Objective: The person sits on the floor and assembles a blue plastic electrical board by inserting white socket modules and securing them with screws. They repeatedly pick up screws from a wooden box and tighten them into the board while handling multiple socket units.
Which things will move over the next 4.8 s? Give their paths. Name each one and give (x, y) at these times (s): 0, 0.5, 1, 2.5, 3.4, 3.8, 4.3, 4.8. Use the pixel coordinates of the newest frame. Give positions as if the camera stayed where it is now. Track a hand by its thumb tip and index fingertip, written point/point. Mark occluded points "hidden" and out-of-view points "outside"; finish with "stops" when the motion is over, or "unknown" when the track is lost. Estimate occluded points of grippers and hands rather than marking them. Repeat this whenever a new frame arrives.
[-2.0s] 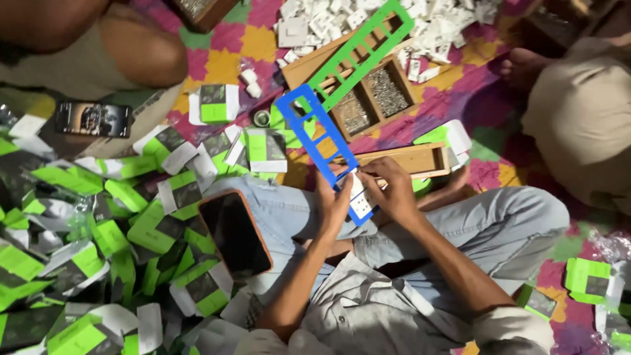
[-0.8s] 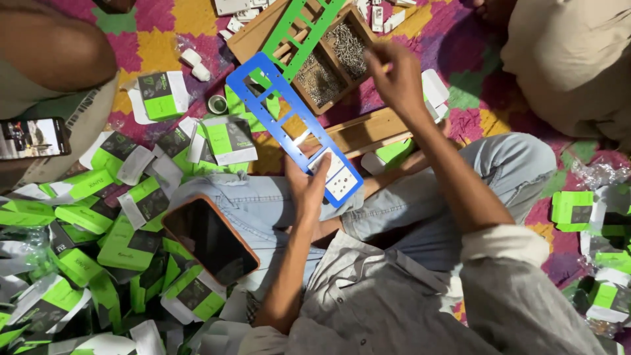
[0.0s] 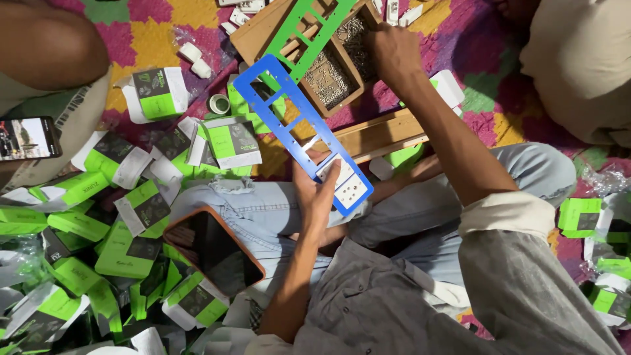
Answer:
blue plastic board with white sockets: (303, 135) (305, 135) (304, 130) (322, 124) (345, 126) (350, 131) (360, 127) (354, 129)
small metal screw: hidden hidden (370, 141) (355, 168) hidden hidden hidden hidden
left hand: (337, 163)/(320, 156) (339, 164)/(322, 153) (343, 165)/(327, 155) (353, 173)/(339, 159) (373, 182)/(361, 167) (375, 188)/(363, 170) (378, 185)/(365, 169) (372, 183)/(361, 163)
right hand: (377, 45)/(371, 45) (375, 53)/(376, 44) (376, 137)/(374, 135) (357, 167)/(361, 161) (389, 123)/(377, 151) (390, 129)/(380, 157) (410, 110)/(386, 135) (401, 121)/(379, 136)

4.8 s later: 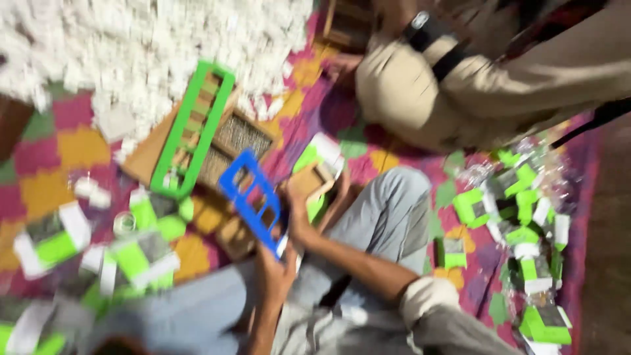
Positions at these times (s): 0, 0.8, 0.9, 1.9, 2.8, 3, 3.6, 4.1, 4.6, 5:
blue plastic board with white sockets: (256, 204) (251, 209) (249, 208) (220, 224) (211, 225) stops
left hand: (289, 245)/(274, 231) (282, 242)/(265, 231) (278, 243)/(261, 233) (263, 242)/(239, 233) (244, 247)/(224, 237) (246, 246)/(226, 237) (249, 245)/(230, 236) (247, 244)/(227, 236) stops
right hand: (292, 185)/(281, 203) (283, 176)/(267, 196) (276, 183)/(263, 200) (268, 239)/(265, 233) (264, 146)/(256, 139) (258, 146)/(249, 137) (250, 160)/(235, 143) (254, 153)/(243, 148) (256, 131)/(239, 119) (251, 127)/(237, 118)

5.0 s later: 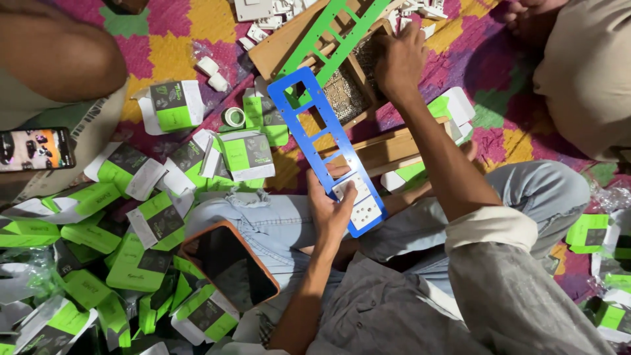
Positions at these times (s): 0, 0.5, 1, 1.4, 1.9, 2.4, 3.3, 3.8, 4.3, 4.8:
blue plastic board with white sockets: (325, 151) (328, 151) (327, 150) (324, 144) (336, 141) (337, 139) (355, 138) (354, 137) (342, 136) (335, 140)
small metal screw: hidden hidden hidden (394, 127) (378, 181) (374, 182) hidden hidden hidden hidden
left hand: (353, 183)/(335, 167) (353, 183)/(338, 169) (353, 183)/(335, 167) (356, 184)/(343, 170) (370, 187)/(349, 171) (372, 189)/(353, 173) (375, 193)/(356, 182) (375, 194)/(357, 180) (372, 191)/(350, 173) (368, 185)/(348, 170)
right hand: (389, 51)/(377, 34) (385, 40)/(379, 35) (380, 46)/(386, 39) (400, 130)/(400, 125) (385, 180)/(385, 176) (381, 184)/(383, 179) (379, 183)/(380, 176) (376, 184)/(378, 178) (373, 184)/(374, 177) (373, 185)/(371, 180)

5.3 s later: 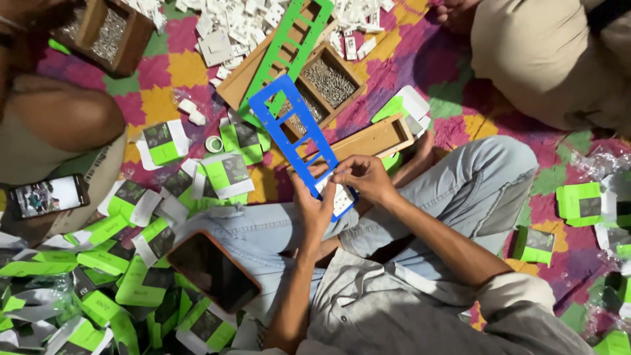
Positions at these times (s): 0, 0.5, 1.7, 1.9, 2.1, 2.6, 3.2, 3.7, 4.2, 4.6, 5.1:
blue plastic board with white sockets: (302, 146) (309, 148) (297, 150) (293, 149) (289, 146) (289, 144) (293, 145) (300, 143) (285, 147) (288, 160) (294, 161)
left hand: (334, 179)/(313, 168) (346, 182)/(318, 170) (324, 176)/(310, 170) (313, 174)/(308, 169) (321, 177)/(309, 170) (326, 182)/(309, 174) (330, 186)/(313, 179) (336, 181)/(314, 177) (327, 180)/(307, 174) (326, 183)/(303, 176) (322, 184)/(309, 175)
right hand: (337, 178)/(337, 173) (338, 180)/(335, 164) (336, 191)/(329, 157) (336, 184)/(334, 155) (336, 176)/(335, 167) (339, 181)/(338, 172) (335, 180)/(344, 179) (339, 174)/(346, 179) (339, 186)/(338, 173) (339, 189)/(332, 173) (335, 188)/(330, 178)

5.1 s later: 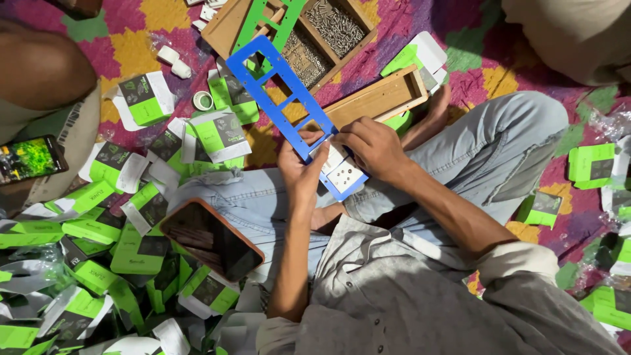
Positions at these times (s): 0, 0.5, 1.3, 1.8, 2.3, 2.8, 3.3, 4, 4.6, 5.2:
blue plastic board with white sockets: (296, 118) (297, 113) (297, 119) (297, 115) (296, 115) (292, 112) (290, 103) (295, 96) (313, 97) (309, 92)
small metal screw: hidden hidden hidden hidden hidden (353, 39) (344, 135) (339, 138) hidden hidden
left hand: (327, 144)/(312, 134) (333, 143)/(317, 134) (325, 142)/(310, 133) (328, 142)/(312, 133) (327, 142)/(311, 132) (325, 140)/(309, 132) (330, 141)/(314, 131) (335, 142)/(321, 133) stops
right hand: (342, 149)/(337, 137) (342, 141)/(343, 135) (379, 30)/(377, 11) (351, 28)/(341, 22) (343, 22)/(334, 18) (355, 40)/(358, 38) (351, 136)/(348, 131) (347, 140)/(346, 135) (349, 137)/(348, 135) (344, 136)/(344, 121)

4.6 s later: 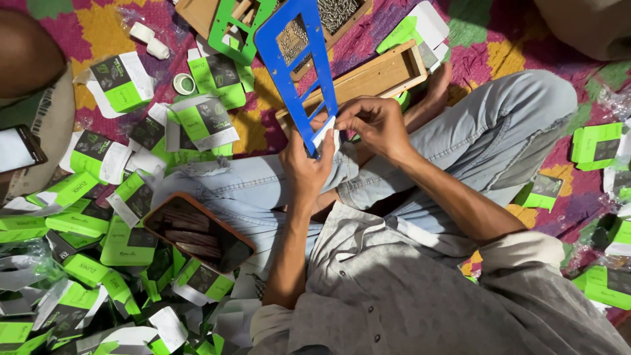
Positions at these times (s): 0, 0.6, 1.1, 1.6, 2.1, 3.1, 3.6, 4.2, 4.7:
blue plastic board with white sockets: (301, 79) (297, 73) (299, 71) (300, 71) (276, 81) (261, 96) stops
left hand: (330, 131)/(319, 122) (328, 129)/(314, 121) (331, 130)/(316, 120) (328, 131)/(316, 123) (318, 129)/(304, 121) (301, 124)/(286, 117) stops
right hand: (341, 121)/(340, 120) (335, 121)/(336, 104) (332, 126)/(330, 112) (331, 126)/(331, 112) (329, 126)/(338, 120) (334, 18)/(324, 6) (335, 5)/outside (331, 1)/outside (329, 12)/(323, 2)

